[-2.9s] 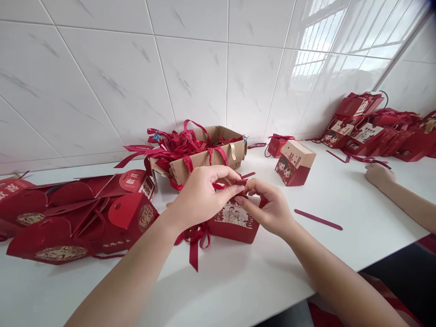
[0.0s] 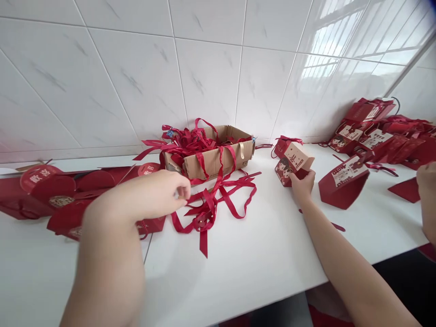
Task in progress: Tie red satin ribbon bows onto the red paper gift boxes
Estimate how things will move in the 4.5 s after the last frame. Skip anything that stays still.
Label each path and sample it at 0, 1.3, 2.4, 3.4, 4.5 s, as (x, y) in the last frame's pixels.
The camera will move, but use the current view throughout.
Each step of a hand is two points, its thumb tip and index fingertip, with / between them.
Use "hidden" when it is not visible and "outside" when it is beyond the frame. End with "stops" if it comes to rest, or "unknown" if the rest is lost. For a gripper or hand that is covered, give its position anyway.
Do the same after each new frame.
red and cream gift box with cartoon couple: (293, 164) (246, 180) stops
dark red handle strap: hidden (210, 144) (254, 108) (222, 134) (225, 150)
tangle of red satin ribbon: (211, 206) (206, 194) (206, 200) (201, 218) (201, 218)
left hand: (182, 205)/(187, 205) (217, 155)/(212, 151) (220, 157)/(212, 146) (232, 160)/(229, 163) (223, 158)/(219, 165)
right hand: (289, 173)/(302, 169) (226, 153)/(228, 153) (263, 136)/(257, 137) (230, 149)/(228, 161) (227, 152)/(223, 162)

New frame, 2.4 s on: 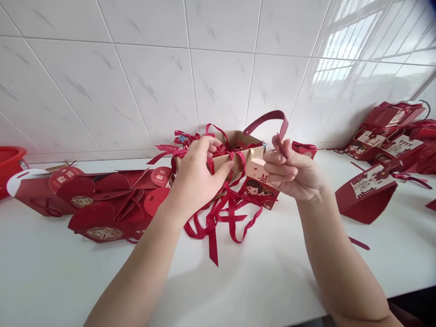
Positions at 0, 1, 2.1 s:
dark red handle strap: (272, 115) (238, 141) (240, 158)
tangle of red satin ribbon: (219, 208) (215, 228) (215, 228)
left hand: (233, 164)/(226, 152) (248, 168)/(244, 172) (238, 165)/(233, 172)
right hand: (281, 144)/(274, 144) (246, 156)/(242, 169) (243, 160)/(238, 169)

